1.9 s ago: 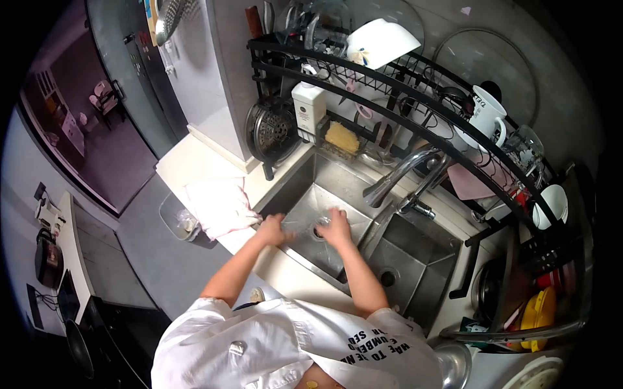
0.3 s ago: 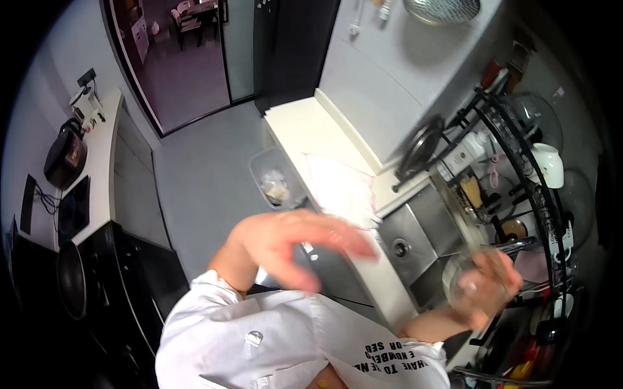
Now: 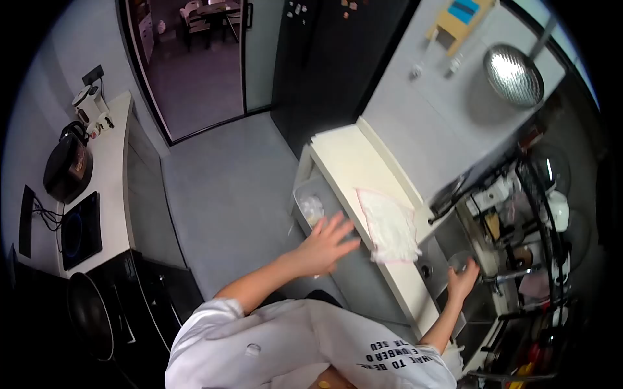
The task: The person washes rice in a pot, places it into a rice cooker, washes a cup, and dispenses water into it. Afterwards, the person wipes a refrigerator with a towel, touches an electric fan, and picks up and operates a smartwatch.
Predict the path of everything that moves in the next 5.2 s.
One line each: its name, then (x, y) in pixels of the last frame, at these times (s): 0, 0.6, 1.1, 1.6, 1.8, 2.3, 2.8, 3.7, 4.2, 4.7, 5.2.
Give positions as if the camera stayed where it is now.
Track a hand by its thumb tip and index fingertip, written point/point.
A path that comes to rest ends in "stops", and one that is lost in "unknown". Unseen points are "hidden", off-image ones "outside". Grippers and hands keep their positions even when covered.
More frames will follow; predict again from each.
clear drinking glass: (460, 264) (262, 93) (125, 92) (114, 102) (109, 108) (108, 109) (106, 110) (106, 110) hidden hidden hidden
brown hand towel: hidden hidden hidden hidden hidden hidden hidden hidden hidden (374, 102) (324, 72)
left hand: (348, 270)/(364, 238) (164, 152)/(163, 142) (109, 160)/(106, 159) (104, 130)/(101, 131) (104, 126)/(101, 129) (102, 122)/(99, 125) (100, 126)/(96, 128) (114, 109)/(114, 107) (176, 83)/(178, 81) (245, 70)/(252, 69) (325, 75)/(334, 74)
right hand: (455, 270)/(473, 258) (276, 88)/(265, 94) (131, 86)/(123, 95) (114, 107)/(115, 99) (111, 112)/(110, 104) (106, 109)/(107, 100) (94, 89)/(96, 86) (213, 94)/(221, 93) (322, 106)/(323, 117) (359, 103)/(355, 114) (331, 51)/(331, 61)

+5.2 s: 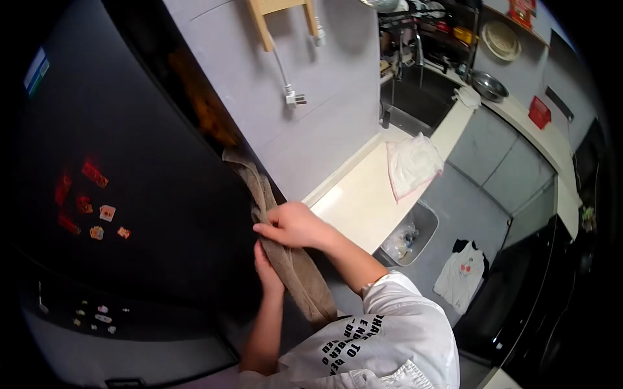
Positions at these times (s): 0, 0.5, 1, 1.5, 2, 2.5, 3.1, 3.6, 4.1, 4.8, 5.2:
brown hand towel: (287, 248) (256, 232) (249, 255) (250, 263) (261, 266) (255, 264) (257, 262) (258, 274) (268, 293) hidden hidden
left hand: (275, 248)/(265, 235) (290, 288)/(287, 279) (257, 290)/(267, 273) (246, 288)/(255, 279) (247, 289)/(249, 280) (244, 305)/(236, 296) (248, 297)/(247, 288) (262, 328)/(253, 318) outside outside outside
right hand: (259, 234)/(276, 234) (253, 250)/(250, 259) (251, 258)/(237, 255) (257, 289)/(246, 285) (272, 297)/(266, 289) (268, 290)/(265, 285) (264, 282)/(264, 280) (257, 282)/(260, 277) (254, 325)/(259, 318) (218, 382)/(221, 376) outside

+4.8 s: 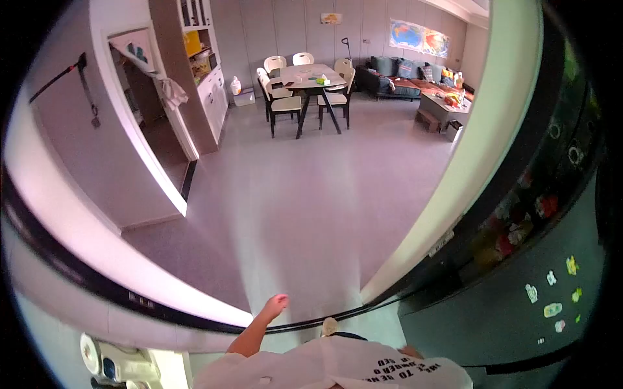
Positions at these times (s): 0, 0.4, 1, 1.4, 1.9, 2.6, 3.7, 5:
left hand: (287, 302)/(287, 298) (244, 287)/(244, 290) (266, 159)/(266, 160) (293, 156)/(292, 159) (314, 122)/(313, 124) (375, 105)/(375, 107) (445, 104)/(445, 105) (517, 119)/(517, 122)
right hand: (389, 341)/(393, 342) (310, 203)/(312, 204) (373, 223)/(375, 231) (381, 180)/(383, 187) (376, 112)/(378, 115) (419, 140)/(418, 143) (465, 137)/(464, 138) (504, 135)/(503, 136)

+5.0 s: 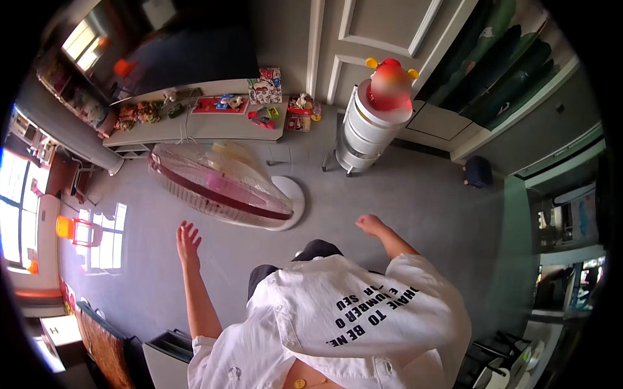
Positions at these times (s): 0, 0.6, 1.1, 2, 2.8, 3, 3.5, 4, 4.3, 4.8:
white and red pedestal fan: (226, 183) (236, 187) (218, 177) (255, 134) (277, 114) (272, 112) (273, 113) (299, 122) stops
left hand: (185, 227)/(187, 221) (147, 155)/(161, 148) (155, 146)/(168, 143) (188, 133)/(194, 124) (212, 108)/(215, 100) (209, 110)/(212, 103) (208, 110)/(210, 103) (205, 122)/(206, 120) (189, 153)/(195, 148) (164, 278)/(167, 277)
right hand: (357, 222)/(361, 224) (211, 190)/(226, 161) (184, 198)/(186, 149) (243, 142)/(238, 99) (279, 113)/(277, 75) (278, 114)/(278, 74) (303, 92)/(316, 74) (333, 171)/(336, 173) (293, 189)/(297, 189) (232, 200)/(237, 198)

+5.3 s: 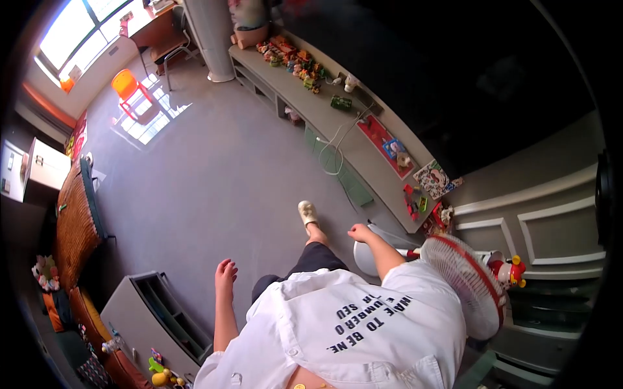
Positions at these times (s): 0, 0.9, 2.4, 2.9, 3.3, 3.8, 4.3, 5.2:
left hand: (230, 264)/(230, 260) (254, 222)/(252, 222) (315, 354)/(315, 354) outside outside outside outside outside
right hand: (346, 233)/(350, 232) (336, 156)/(339, 154) (234, 224)/(234, 221) (215, 284)/(210, 280) outside outside outside outside

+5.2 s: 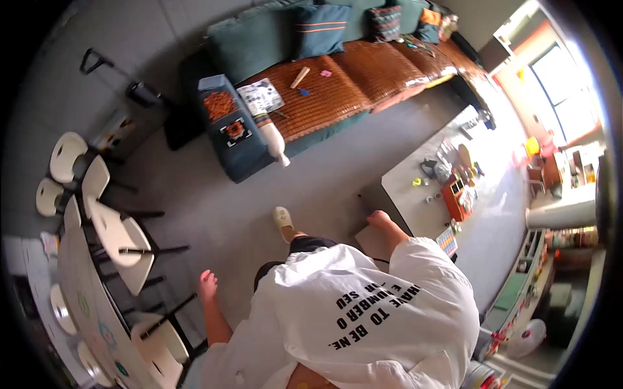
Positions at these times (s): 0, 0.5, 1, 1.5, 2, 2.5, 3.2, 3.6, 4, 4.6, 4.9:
left hand: (213, 272)/(213, 268) (205, 228)/(206, 226) (204, 164)/(205, 161) (249, 156)/(253, 155) (314, 117)/(314, 118) (360, 91)/(361, 94) (400, 112)/(399, 116) (392, 158)/(388, 159) (367, 201)/(363, 202) (286, 257)/(283, 256) (341, 245)/(338, 244)
right hand: (365, 219)/(370, 220) (301, 148)/(303, 149) (350, 215)/(355, 222) (342, 172)/(346, 176) (503, 52)/(501, 46) (514, 25)/(522, 20) (459, 19)/(455, 13) (425, 57)/(434, 60) (274, 156)/(281, 163) outside outside/(311, 6)

